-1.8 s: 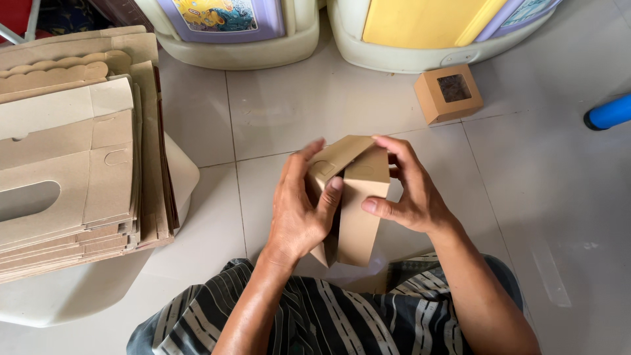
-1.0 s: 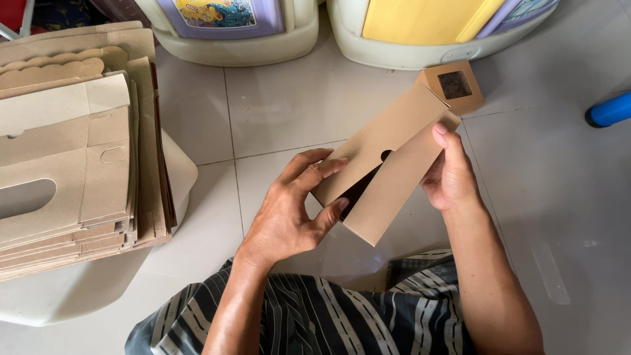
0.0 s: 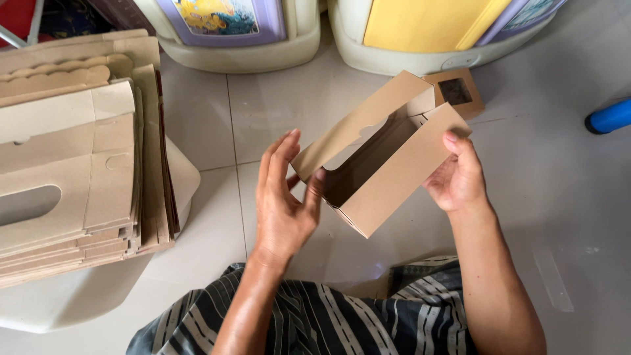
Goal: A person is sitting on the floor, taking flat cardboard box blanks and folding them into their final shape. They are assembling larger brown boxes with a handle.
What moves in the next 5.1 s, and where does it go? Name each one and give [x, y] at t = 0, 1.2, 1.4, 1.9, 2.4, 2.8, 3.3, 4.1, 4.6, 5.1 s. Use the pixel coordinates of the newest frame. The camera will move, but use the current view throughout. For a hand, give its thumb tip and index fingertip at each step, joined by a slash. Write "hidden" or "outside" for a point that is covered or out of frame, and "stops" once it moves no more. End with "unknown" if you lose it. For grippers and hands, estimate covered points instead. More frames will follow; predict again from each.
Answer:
long brown box with oval window: [381, 155] [387, 154] [392, 154] [378, 146] [399, 151] [398, 180] [396, 156] [367, 162] [371, 165] [333, 153]
left hand: [321, 171]/[298, 133] [333, 196]/[296, 134] [326, 206]/[300, 136] [319, 199]/[268, 135] [349, 223]/[346, 165] [394, 246]/[368, 157] [363, 222]/[345, 140] [329, 173]/[316, 135] [316, 167]/[326, 144] [283, 173]/[269, 144]
right hand: [447, 135]/[429, 130] [458, 134]/[440, 134] [464, 131]/[444, 131] [452, 133]/[439, 129] [459, 131]/[441, 124] [433, 142]/[434, 123] [450, 131]/[435, 109] [361, 190]/[395, 158] [365, 179]/[388, 173] [372, 184]/[400, 128]

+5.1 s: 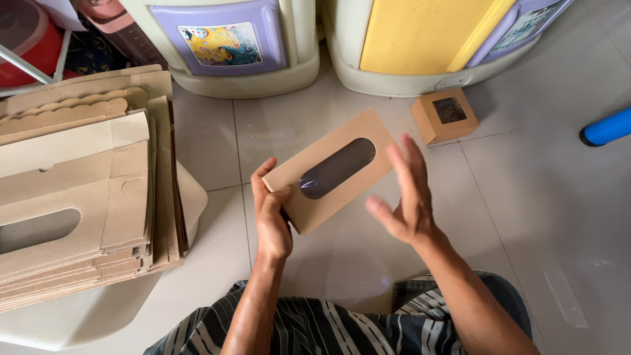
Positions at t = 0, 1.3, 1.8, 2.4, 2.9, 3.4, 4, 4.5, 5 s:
long brown box with oval window: [332, 171] [328, 178] [348, 195] [367, 184] [429, 140] [449, 136] [443, 125] [443, 121] [397, 141]
small brown box with square window: [446, 115] [445, 116] [448, 118] [486, 114] [486, 114] [486, 114] [486, 114] [496, 110] [451, 130]
left hand: [285, 191]/[272, 164] [287, 194]/[282, 182] [308, 203]/[301, 186] [318, 200]/[308, 173] [345, 195]/[333, 173] [413, 169]/[395, 143] [404, 159]/[395, 133] [404, 158]/[389, 122] [431, 234]/[428, 215]
right hand: [369, 199]/[392, 147] [429, 133]/[457, 122] [433, 137]/[466, 119] [407, 180]/[408, 187] [444, 141]/[465, 153] [461, 142]/[487, 155] [453, 144]/[470, 125] [462, 146]/[486, 123] [462, 178]/[465, 170]

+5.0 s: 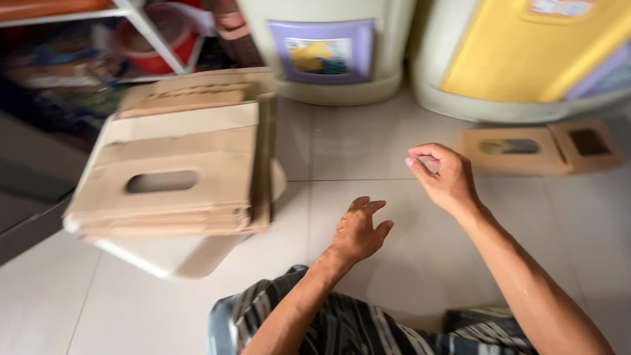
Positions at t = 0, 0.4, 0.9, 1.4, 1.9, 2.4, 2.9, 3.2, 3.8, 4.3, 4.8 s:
flat cardboard box blank with oval window: [168, 163] [168, 163] [244, 164] [231, 181] [296, 214] [297, 240] [287, 232] [285, 230] [260, 205] [255, 212] [256, 212]
left hand: [390, 224]/[384, 203] [365, 212]/[363, 214] [208, 195]/[193, 180] [214, 199]/[142, 212] [265, 243]/[252, 213] [263, 241]/[243, 227] [296, 267]/[280, 230] [299, 262]/[282, 228] [173, 219]/[195, 202] [175, 242]/[159, 207] [262, 298]/[264, 274]
right hand: [409, 162]/[409, 154] [337, 161]/[338, 150] [255, 221]/[266, 191] [264, 223]/[278, 228] [321, 260]/[325, 247] [295, 225]/[321, 186] [290, 228]/[309, 203] [292, 230]/[301, 223] [254, 255]/[261, 255] [240, 287]/[249, 284] [270, 286]/[268, 280]

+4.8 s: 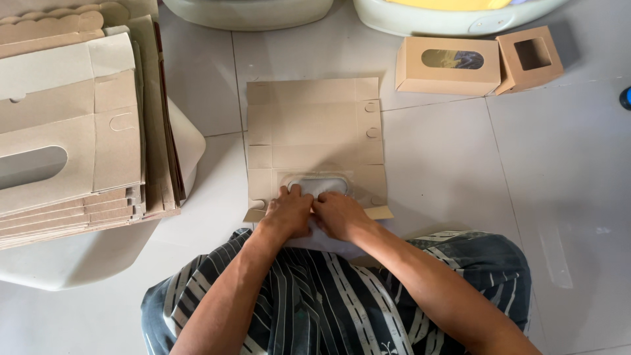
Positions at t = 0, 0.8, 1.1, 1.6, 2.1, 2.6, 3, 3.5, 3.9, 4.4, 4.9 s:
flat cardboard box blank with oval window: [315, 150] [328, 131] [329, 130] [330, 129] [328, 136] [343, 158] stops
left hand: [307, 229]/[311, 210] [322, 185]/[308, 150] [312, 180]/[301, 151] [276, 153]/[261, 136] [275, 134]/[272, 121] [306, 155]/[296, 129] [330, 192]/[310, 143] [327, 198]/[311, 147] [298, 147]/[292, 129] [268, 125]/[267, 120] [290, 127]/[288, 118]
right hand: [319, 220]/[318, 214] [322, 186]/[332, 158] [330, 189]/[339, 152] [340, 215]/[341, 165] [332, 208]/[336, 206] [352, 173]/[366, 145] [359, 176]/[373, 153] [356, 178]/[370, 151] [354, 179]/[370, 150] [351, 180]/[347, 166] [363, 170]/[362, 160]

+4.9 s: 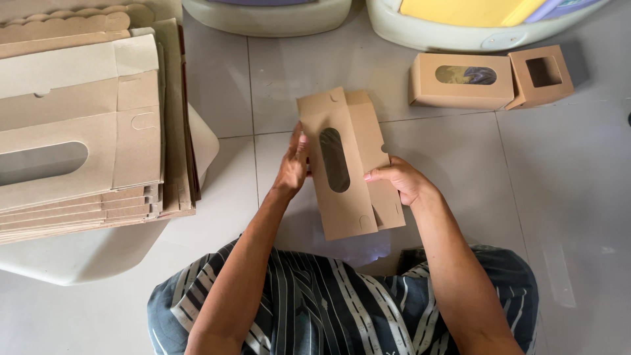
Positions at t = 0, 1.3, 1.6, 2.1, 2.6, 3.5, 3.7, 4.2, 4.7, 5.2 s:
left hand: [305, 132]/[302, 123] [314, 156]/[312, 132] [325, 172]/[310, 144] [321, 169]/[302, 139] [301, 150]/[278, 137] [327, 157]/[296, 139] [326, 140]/[294, 135] [326, 146]/[329, 133] [322, 140]/[300, 128] [297, 141]/[296, 147]
right hand: [372, 177]/[371, 167] [362, 187]/[384, 167] [384, 167]/[400, 141] [334, 218]/[328, 181] [336, 223]/[326, 190] [354, 169]/[379, 156] [352, 167]/[376, 155] [351, 161]/[348, 150] [359, 150]/[379, 137] [352, 152]/[367, 136]

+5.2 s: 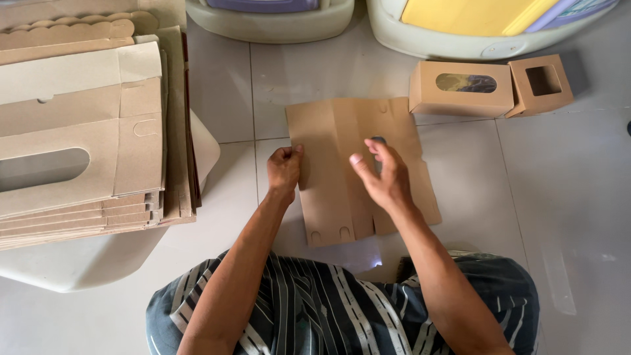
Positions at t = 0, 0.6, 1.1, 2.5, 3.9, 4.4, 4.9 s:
flat cardboard box blank with oval window: [360, 170] [379, 179] [379, 180] [377, 178] [309, 160] stops
left hand: [299, 146]/[298, 152] [314, 169]/[309, 151] [320, 181]/[307, 146] [340, 133]/[332, 132] [353, 218]/[342, 165] [328, 234]/[342, 174] [315, 234]/[341, 178]
right hand: [354, 158]/[368, 142] [324, 210]/[320, 183] [336, 248]/[319, 217] [340, 203]/[339, 177] [367, 171]/[374, 166] [383, 174]/[384, 166] [383, 190]/[383, 178]

